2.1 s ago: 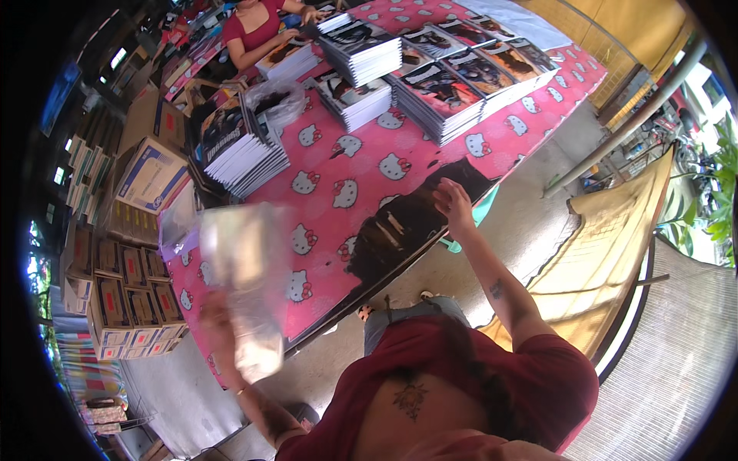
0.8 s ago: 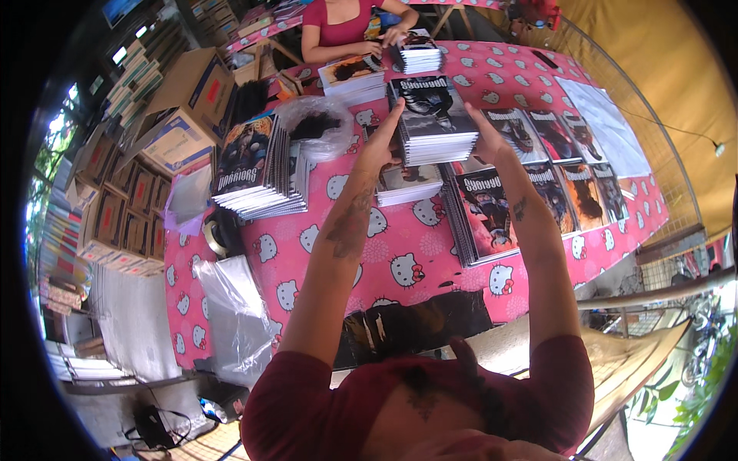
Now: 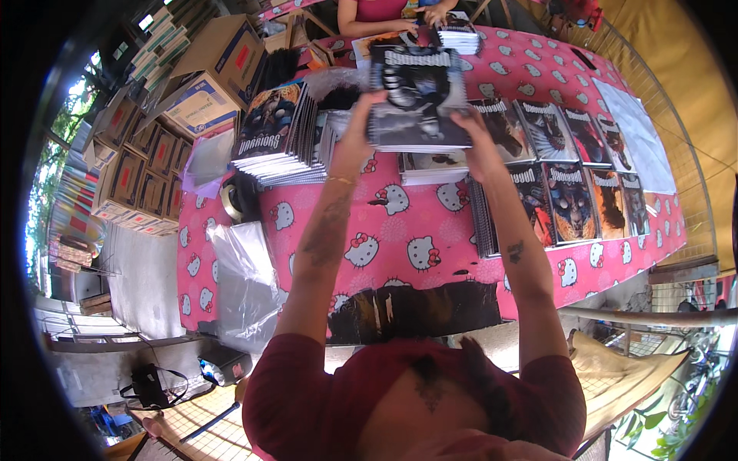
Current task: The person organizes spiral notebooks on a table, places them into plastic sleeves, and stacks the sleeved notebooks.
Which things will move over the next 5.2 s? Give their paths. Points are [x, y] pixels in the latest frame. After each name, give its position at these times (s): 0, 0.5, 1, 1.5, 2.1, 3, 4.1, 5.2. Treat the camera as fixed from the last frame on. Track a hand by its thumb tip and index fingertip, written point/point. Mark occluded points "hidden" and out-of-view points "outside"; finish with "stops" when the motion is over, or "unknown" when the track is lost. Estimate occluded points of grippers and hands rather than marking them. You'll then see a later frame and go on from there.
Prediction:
clear plastic sleeve: [246, 282] [246, 282] [246, 282] [246, 282] [246, 282] [245, 288] [333, 291] [302, 321]
stack of gray knight notebooks: [417, 98] [358, 163] [361, 168] [362, 160] [368, 146] stops
black tape dispenser: [239, 199] [239, 199] [239, 199] [239, 199] [239, 199] [239, 199] [209, 231] [201, 229]
left hand: [382, 105]/[388, 99] [319, 169]/[328, 160] [329, 166]/[344, 165] [328, 172]/[341, 169] [327, 163]/[336, 165] [222, 275]/[204, 272] [222, 250]/[203, 244] [308, 279]/[308, 275]
right hand: [456, 117]/[456, 103] [388, 189]/[396, 169] [396, 175]/[390, 168] [409, 183]/[404, 179] [406, 202]/[407, 197] [339, 303]/[342, 285] [393, 284]/[398, 271] [336, 288]/[338, 279]

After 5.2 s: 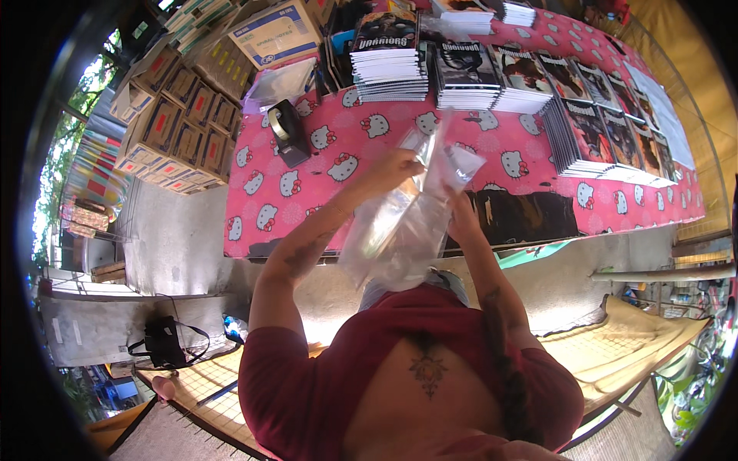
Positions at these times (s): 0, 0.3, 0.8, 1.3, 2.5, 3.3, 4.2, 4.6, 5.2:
clear plastic sleeve: [409, 213] [390, 182] [394, 190] [378, 187] [380, 188] [386, 181] [403, 178] stops
left hand: [421, 169]/[415, 169] [315, 113]/[312, 116] [374, 106]/[373, 103] [395, 198]/[394, 168] [394, 170]/[387, 145] [346, 193]/[339, 166] [543, 194]/[542, 172] [532, 192]/[534, 174] [646, 181]/[657, 167]
right hand: [445, 182]/[441, 179] [464, 226]/[464, 230] [566, 327]/[568, 323] [571, 326]/[583, 296] [445, 261]/[451, 257] [448, 184]/[469, 164] [658, 251]/[655, 240] [657, 238]/[652, 233] [660, 186]/[663, 170]

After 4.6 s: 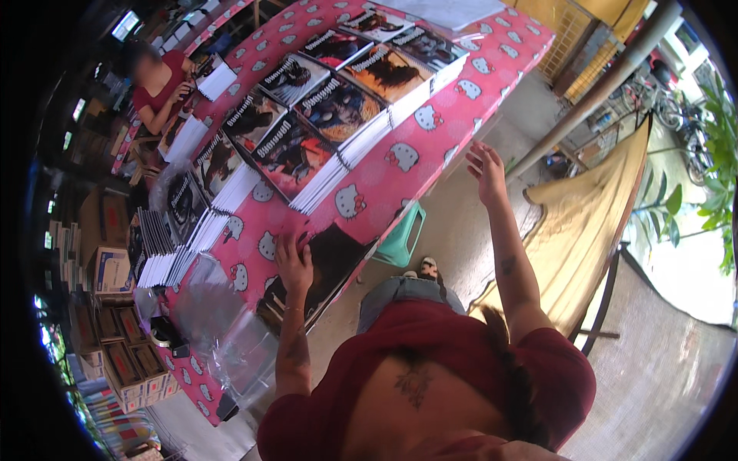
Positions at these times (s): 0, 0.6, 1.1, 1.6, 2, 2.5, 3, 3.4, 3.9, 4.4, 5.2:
teal warrior notebook: [428, 47] [427, 49] [464, 61] [280, 254] [288, 262] [288, 262] hidden hidden hidden hidden hidden
orange warrior notebook: [386, 71] [385, 70] [362, 103] [178, 304] [280, 273] [252, 289] hidden hidden hidden hidden hidden
red samurai notebook: [292, 157] [292, 157] [292, 157] [292, 157] [292, 157] [208, 247] [270, 276] [275, 277] [275, 277] hidden hidden
blue viking notebook: [339, 109] [339, 109] [339, 109] [339, 109] [339, 109] [305, 151] [305, 250] [293, 257] hidden hidden hidden
gray knight notebook: [184, 204] [184, 204] [184, 204] [184, 204] [184, 204] [184, 204] [184, 204] [184, 204] [166, 269] [273, 274] [273, 274]
archer notebook: [218, 165] [218, 165] [218, 165] [218, 165] [218, 165] [218, 165] [218, 165] [218, 165] [275, 261] [282, 240] hidden
feather headdress notebook: [292, 78] [292, 78] [292, 78] [292, 78] [292, 78] [292, 78] [292, 78] [292, 78] [292, 78] [292, 78] [273, 249]
hooded warrior notebook: [254, 119] [254, 119] [254, 119] [254, 119] [254, 119] [254, 119] [254, 119] [254, 119] [254, 119] [254, 119] [158, 262]
left hand: [306, 248]/[293, 233] [410, 105]/[407, 79] [279, 118]/[283, 110] [146, 293]/[144, 289] [269, 228]/[257, 224] [194, 258]/[180, 247] [267, 272]/[245, 267] [224, 246]/[204, 242] [152, 278]/[139, 265] [241, 179]/[234, 180] [129, 234]/[124, 227]
right hand: [478, 145]/[473, 141] [452, 77]/[441, 58] [501, 71]/[495, 63] [307, 292]/[290, 274] [323, 212]/[307, 196] [340, 179]/[324, 165] [316, 240]/[310, 223] [262, 216]/[244, 195] [297, 281]/[282, 274] [320, 67]/[329, 53] [300, 249]/[285, 220]

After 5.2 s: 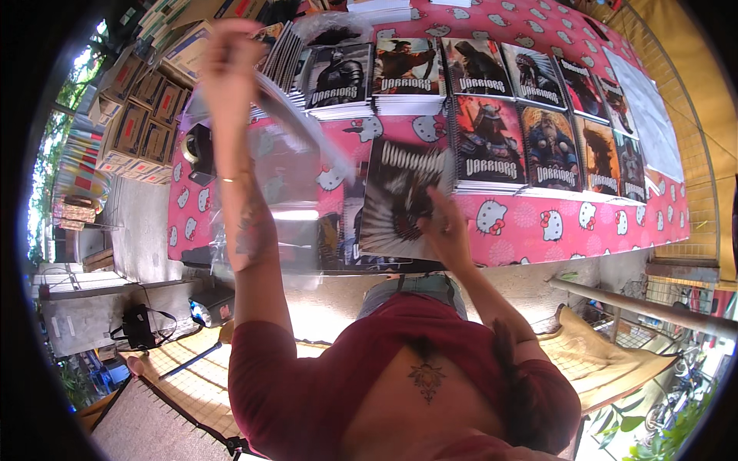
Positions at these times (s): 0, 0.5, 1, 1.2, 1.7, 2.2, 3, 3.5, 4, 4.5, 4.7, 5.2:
feather headdress notebook: [404, 198] [388, 169] hidden hidden hidden hidden hidden hidden hidden hidden hidden hidden
hooded warrior notebook: [288, 115] [377, 216] [375, 214] [372, 216] [372, 210] [384, 206] [384, 206] hidden hidden hidden hidden hidden
dark red ninja notebook: [581, 89] [581, 89] [581, 89] [581, 89] [581, 89] [581, 89] [434, 47] [332, 215] [372, 208] [372, 208] [372, 208] hidden
white samurai notebook: [616, 106] [616, 106] [616, 106] [616, 106] [616, 106] [604, 90] [608, 126] [389, 214] [406, 213] [406, 213] [406, 213] hidden
orange warrior notebook: [598, 157] [598, 157] [598, 157] [598, 157] [598, 157] [598, 157] [598, 157] [598, 157] [600, 153] [465, 70] [299, 138] [302, 156]
teal warrior notebook: [630, 167] [630, 167] [630, 167] [630, 167] [630, 167] [630, 167] [630, 167] [630, 167] [629, 161] [621, 152] [624, 156] [393, 194]
left hand: [274, 49]/[276, 35] [361, 203]/[343, 185] [392, 269]/[386, 269] [379, 264]/[378, 256] [346, 213]/[339, 203] [561, 93]/[550, 79] outside [365, 154]/[370, 135] [597, 203]/[609, 181] [390, 100]/[398, 82] [243, 199]/[233, 171] [314, 239]/[311, 220]
right hand: [427, 222]/[440, 186] [405, 213]/[417, 193] [362, 175]/[376, 163] [383, 161]/[399, 143] [395, 207]/[415, 181] [613, 92]/[622, 92] [627, 156]/[653, 134] [407, 222]/[414, 192] [626, 161]/[631, 156] [614, 156]/[615, 151] [622, 163]/[630, 161] [451, 205]/[430, 189]

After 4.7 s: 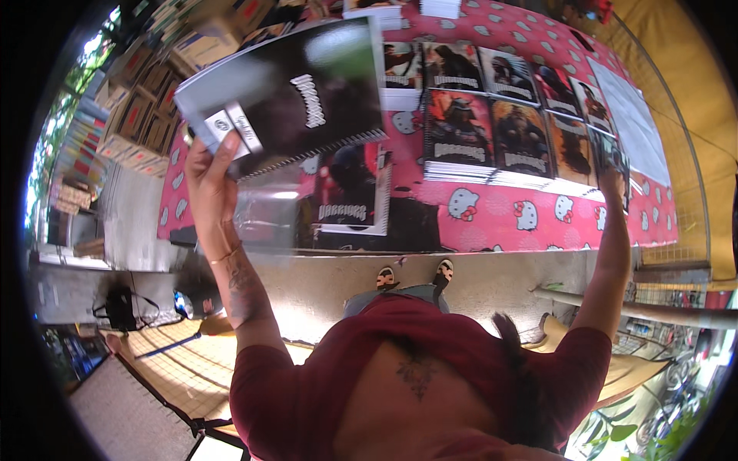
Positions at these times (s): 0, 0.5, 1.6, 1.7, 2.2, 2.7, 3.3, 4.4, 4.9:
orange warrior notebook: [288, 98] [291, 121] hidden hidden hidden hidden hidden hidden hidden
teal warrior notebook: [609, 161] [374, 172] hidden hidden hidden hidden hidden hidden hidden
red samurai notebook: [459, 129] [459, 129] [328, 147] [344, 186] [345, 182] hidden hidden hidden hidden
blue viking notebook: [520, 138] [520, 138] [373, 186] [380, 180] [380, 180] hidden hidden hidden hidden
gray knight notebook: [329, 67] [329, 67] [329, 67] [329, 67] [296, 75] [344, 186] [354, 192] hidden hidden
archer notebook: [401, 65] [401, 65] [401, 65] [401, 65] [377, 75] [387, 186] [387, 186] hidden hidden
hooded warrior notebook: [452, 67] [452, 67] [452, 67] [452, 67] [452, 67] [452, 67] [446, 58] [349, 173] [347, 174]
feather headdress notebook: [507, 75] [507, 75] [507, 75] [507, 75] [507, 75] [507, 75] [501, 46] [387, 173] hidden
left hand: [234, 133]/[232, 112] [290, 192]/[289, 172] [309, 215]/[315, 199] [323, 219]/[329, 200] [283, 88]/[284, 80] [340, 188]/[342, 175] [419, 55]/[415, 50] [324, 159]/[332, 151] [313, 166]/[318, 166]
right hand: [604, 166]/[614, 165] [424, 183]/[402, 165] [403, 176]/[383, 165] [406, 147]/[392, 130] [419, 94]/[415, 81] [451, 103]/[449, 95] [520, 66]/[524, 58] [390, 160]/[403, 156] [397, 139]/[407, 135]

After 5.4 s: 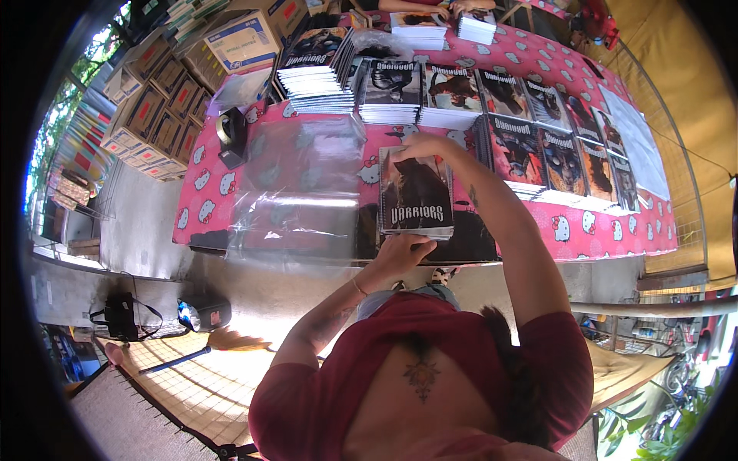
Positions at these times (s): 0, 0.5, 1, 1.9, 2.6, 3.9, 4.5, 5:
dark red ninja notebook: [581, 116] [581, 116] [581, 116] [590, 81] [396, 176] hidden hidden hidden
white samurai notebook: [610, 131] [610, 131] [610, 131] [619, 120] [443, 186] hidden hidden hidden
orange warrior notebook: [596, 173] [596, 173] [596, 173] [596, 173] [596, 173] [413, 177] [416, 185] hidden
teal warrior notebook: [624, 182] [624, 182] [624, 182] [624, 182] [624, 182] [489, 162] hidden hidden
red samurai notebook: [517, 151] [517, 151] [517, 151] [517, 151] [517, 151] [517, 151] [515, 150] [389, 187]
blue viking notebook: [562, 161] [562, 161] [562, 161] [562, 161] [562, 161] [562, 161] [560, 161] [450, 186]
left hand: [433, 251]/[427, 242] [389, 178]/[386, 165] [472, 122]/[456, 98] [570, 90]/[567, 80] [381, 175]/[369, 157] [460, 108]/[451, 97] [511, 179]/[523, 164] [442, 95]/[425, 103]
right hand: [392, 161]/[407, 156] [441, 165]/[447, 162] [543, 127]/[552, 119] [622, 126]/[624, 121] [466, 187]/[452, 178] [491, 198]/[503, 159] [570, 194]/[573, 175] [454, 218]/[455, 201]

